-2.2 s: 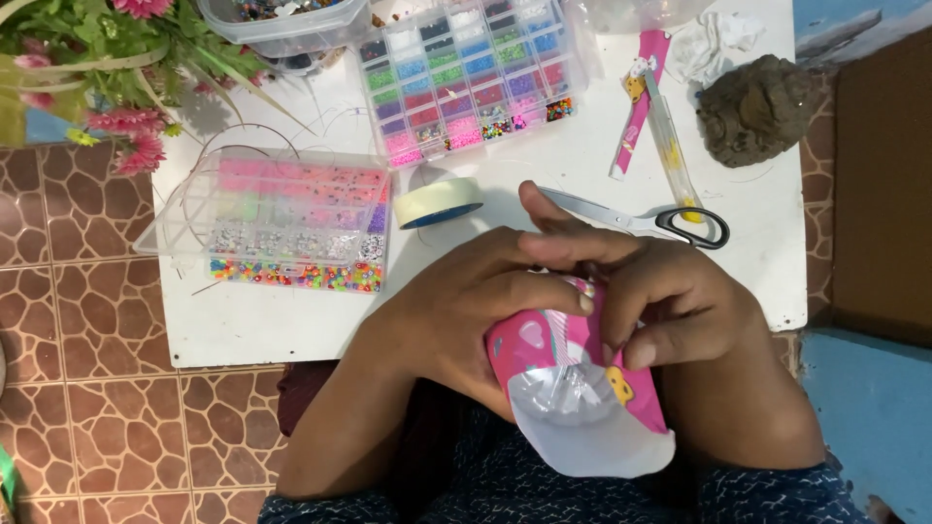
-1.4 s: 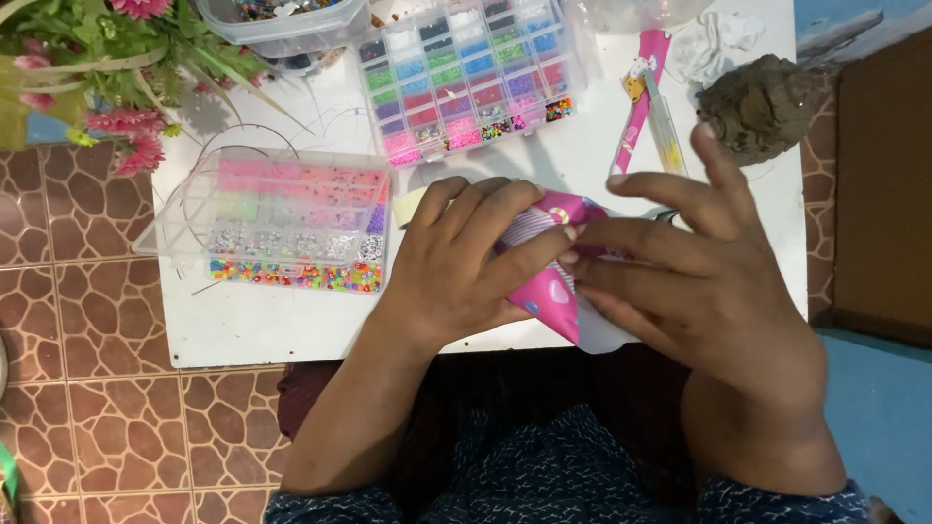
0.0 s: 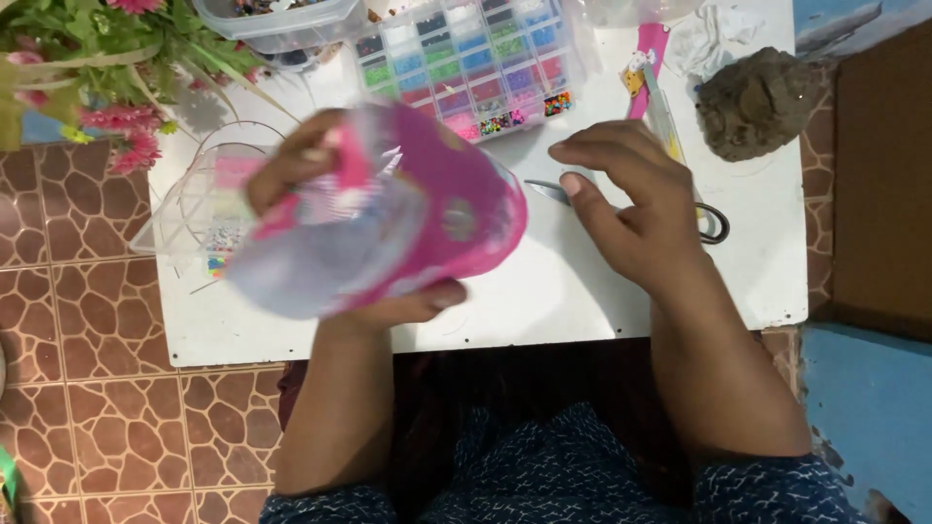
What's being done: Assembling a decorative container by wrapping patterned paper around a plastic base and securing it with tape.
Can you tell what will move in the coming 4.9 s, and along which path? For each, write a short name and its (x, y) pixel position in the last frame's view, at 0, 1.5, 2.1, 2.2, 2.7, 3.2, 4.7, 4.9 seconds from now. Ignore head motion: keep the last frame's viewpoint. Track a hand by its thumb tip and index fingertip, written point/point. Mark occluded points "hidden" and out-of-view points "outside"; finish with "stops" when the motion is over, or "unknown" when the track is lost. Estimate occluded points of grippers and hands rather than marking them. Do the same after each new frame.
plastic container wrapped in pink patterned paper: (393, 211) (318, 370) (327, 350) (336, 350) (417, 421) (498, 458) (382, 328) (394, 207)
roll of cream tape with blue core: (420, 199) (420, 199) (502, 209) (485, 216) (502, 271) (493, 278) (521, 251) (533, 227)
left hand: (425, 286)/(363, 191) (323, 309)/(380, 315) (283, 287)/(365, 275) (289, 293)/(378, 272) (410, 370)/(498, 409) outside/(544, 441) (438, 470)/(541, 367) (455, 453)/(540, 340)
right hand: (569, 174)/(561, 152) (461, 225)/(458, 170) (516, 223)/(514, 220) (503, 244)/(500, 224) (533, 297)/(518, 257) (517, 289)/(509, 277) (671, 261)/(673, 223) (677, 274)/(674, 222)

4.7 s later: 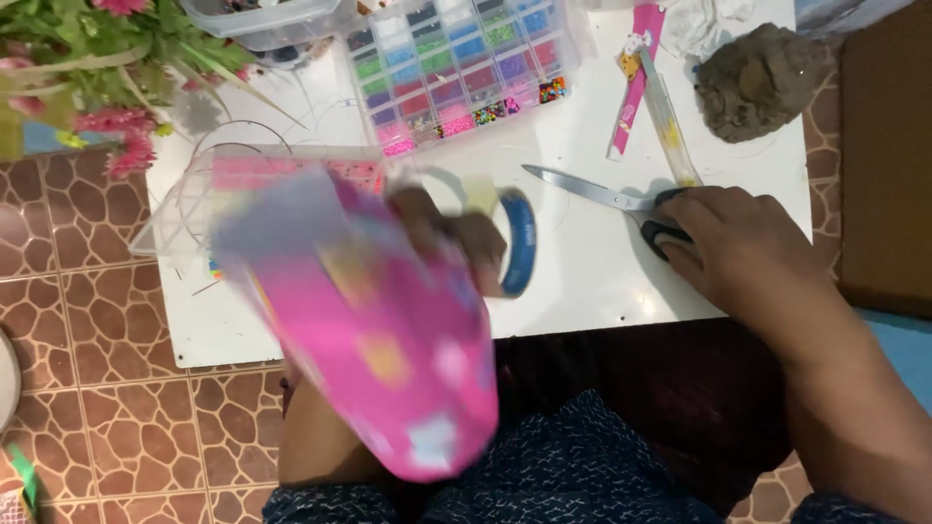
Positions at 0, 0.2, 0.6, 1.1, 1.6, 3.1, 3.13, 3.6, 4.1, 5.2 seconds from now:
plastic container wrapped in pink patterned paper: (371, 323) (379, 200) (477, 281) (593, 413) (592, 419) (477, 317) (488, 313) (528, 300) (528, 254) (528, 256)
roll of cream tape with blue core: (505, 240) (519, 212) (427, 155) (489, 217) (504, 232) (301, 186) (300, 187) (327, 189) (346, 192) (355, 199)
black-handled scissors: (633, 205) (643, 218) (693, 234) (681, 234) (655, 239) (635, 214) (634, 214) (646, 244) stops
left hand: (431, 464)/(533, 357) (450, 446)/(532, 330) (494, 424)/(537, 289) (558, 457)/(596, 343) (546, 474)/(602, 358) (403, 357)/(442, 281) (419, 352)/(452, 276) (495, 327)/(499, 272) (515, 255)/(521, 230) (509, 241)/(530, 244)
right hand: (670, 247)/(671, 208) (676, 259)/(673, 206) (733, 284)/(708, 229) (735, 278)/(702, 204) (722, 271)/(684, 211) (532, 184)/(525, 156) (531, 183)/(524, 159) (550, 162)/(544, 139) (595, 263)/(602, 266) (558, 265)/(561, 288)

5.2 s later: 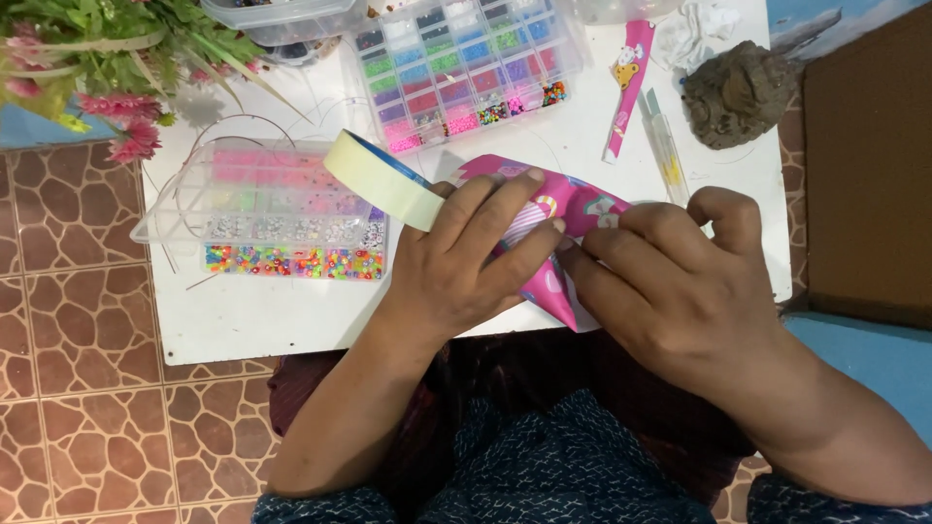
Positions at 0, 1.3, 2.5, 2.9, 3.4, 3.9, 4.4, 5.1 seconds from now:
plastic container wrapped in pink patterned paper: (550, 237) (554, 246) (577, 237) (538, 192) (538, 177) (643, 141) (575, 209) (567, 189)
roll of cream tape with blue core: (383, 180) (386, 175) (458, 161) (462, 158) (467, 154) stops
left hand: (533, 223)/(553, 225) (549, 269)/(533, 229) (517, 291)/(502, 187) (487, 217)/(505, 138) (452, 178)/(477, 149) (548, 244)/(537, 207) (598, 286)/(565, 171) (525, 201)/(476, 69)
right hand: (578, 245)/(581, 268) (586, 331)/(574, 261) (662, 243)/(647, 235) (597, 231)/(581, 164) (576, 247)/(616, 144) (713, 145)/(694, 83) (660, 219)/(612, 125) (621, 210)/(616, 64)

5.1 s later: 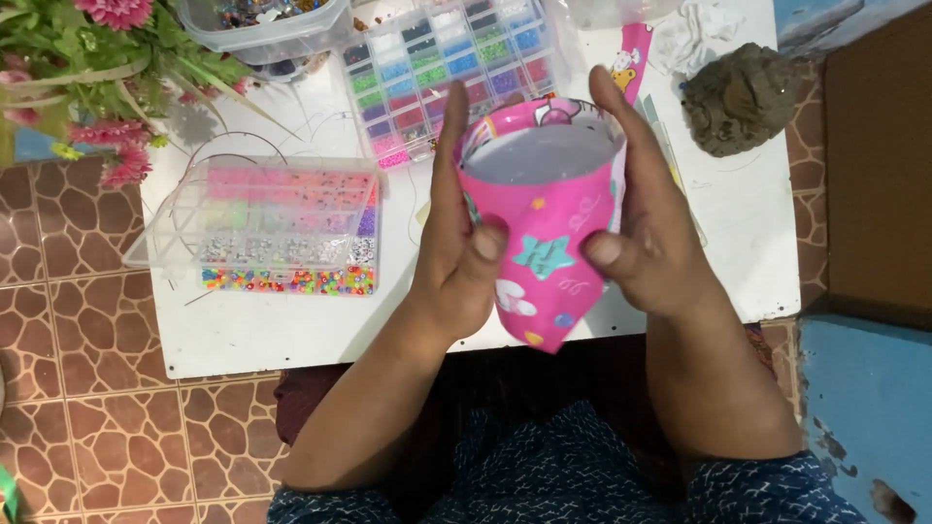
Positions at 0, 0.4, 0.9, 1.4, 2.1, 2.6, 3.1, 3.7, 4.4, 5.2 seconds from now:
plastic container wrapped in pink patterned paper: (543, 218) (600, 196) (478, 219) (552, 238) (529, 247) (547, 271) (543, 293) (534, 287) (529, 281) (530, 255)
left hand: (490, 240)/(450, 95) (575, 375)/(544, 235) (518, 299)/(423, 139) (597, 326)/(520, 179) (528, 277)/(477, 196) (513, 342)/(519, 200) (548, 310)/(536, 219) (547, 312)/(535, 223) (530, 349)/(515, 196) (552, 309)/(504, 177)
right hand: (597, 243)/(597, 83) (705, 134)/(576, 116) (598, 159)/(537, 163) (595, 211)/(595, 171) (600, 229)/(583, 141) (598, 246)/(581, 189) (602, 272)/(570, 244) (589, 273)/(564, 242) (586, 291)/(540, 256) (546, 328)/(537, 244)

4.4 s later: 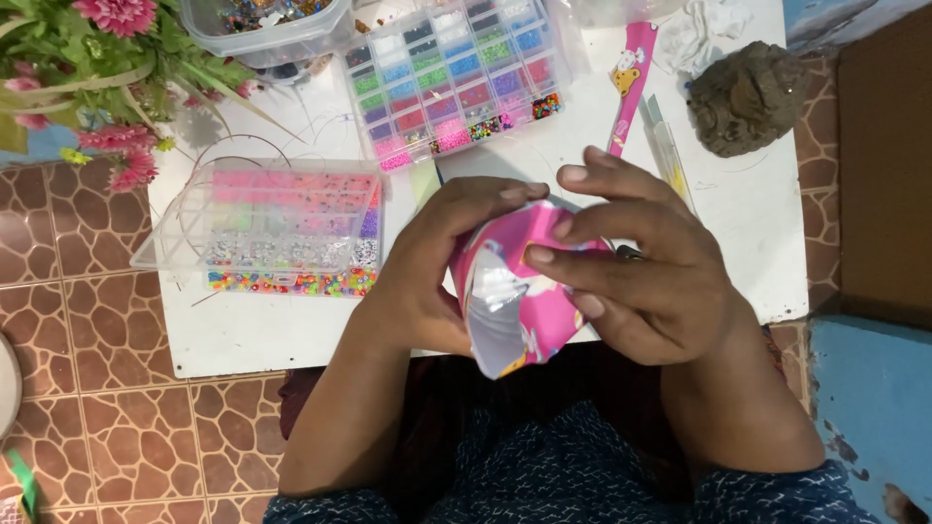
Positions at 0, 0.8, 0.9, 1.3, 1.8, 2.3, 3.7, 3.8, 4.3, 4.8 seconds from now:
plastic container wrapped in pink patterned paper: (527, 284) (528, 257) (545, 264) (550, 239) (547, 233) (590, 344) (564, 318) (561, 311) (567, 255) (569, 253)
left hand: (528, 352)/(513, 199) (551, 312)/(502, 180) (550, 343)/(511, 187) (583, 354)/(570, 293) (569, 301)/(547, 289) (508, 348)/(550, 299) (560, 295)/(551, 239) (544, 277)/(542, 227) (583, 341)/(577, 295) (562, 326)/(542, 290)
right hand: (584, 294)/(539, 259) (545, 331)/(535, 247) (564, 339)/(556, 254) (553, 305)/(557, 240) (534, 308)/(536, 241) (645, 405)/(583, 325) (592, 366)/(556, 328) (584, 352)/(557, 316) (567, 321)/(552, 273) (584, 317)/(567, 267)

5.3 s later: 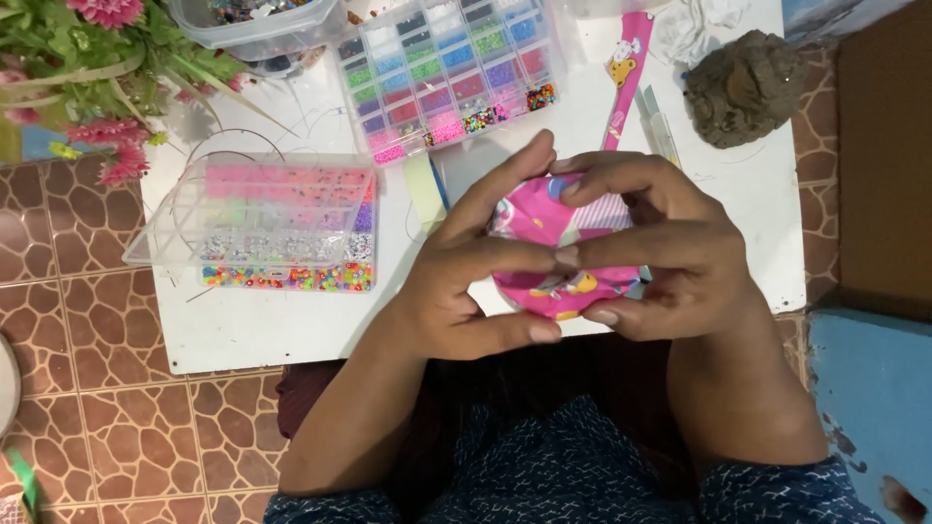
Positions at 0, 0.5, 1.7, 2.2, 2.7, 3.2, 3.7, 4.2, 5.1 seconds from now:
plastic container wrapped in pink patterned paper: (565, 245) (549, 233) (552, 165) (518, 168) (504, 170) (512, 175) (499, 176) (489, 167) (514, 175)
left hand: (559, 327)/(566, 263) (578, 293)/(574, 256) (580, 208)/(560, 213) (559, 220)/(543, 192) (538, 244)/(528, 209) (553, 246)/(527, 202) (548, 248)/(522, 199) (537, 237)/(511, 186) (521, 233)/(486, 120)
right hand: (590, 306)/(572, 260) (575, 308)/(566, 263) (535, 261)/(550, 259) (548, 257)/(546, 229) (536, 250)/(550, 196) (532, 242)/(523, 226) (556, 229)/(556, 206) (549, 212)/(556, 171) (533, 200)/(527, 84)

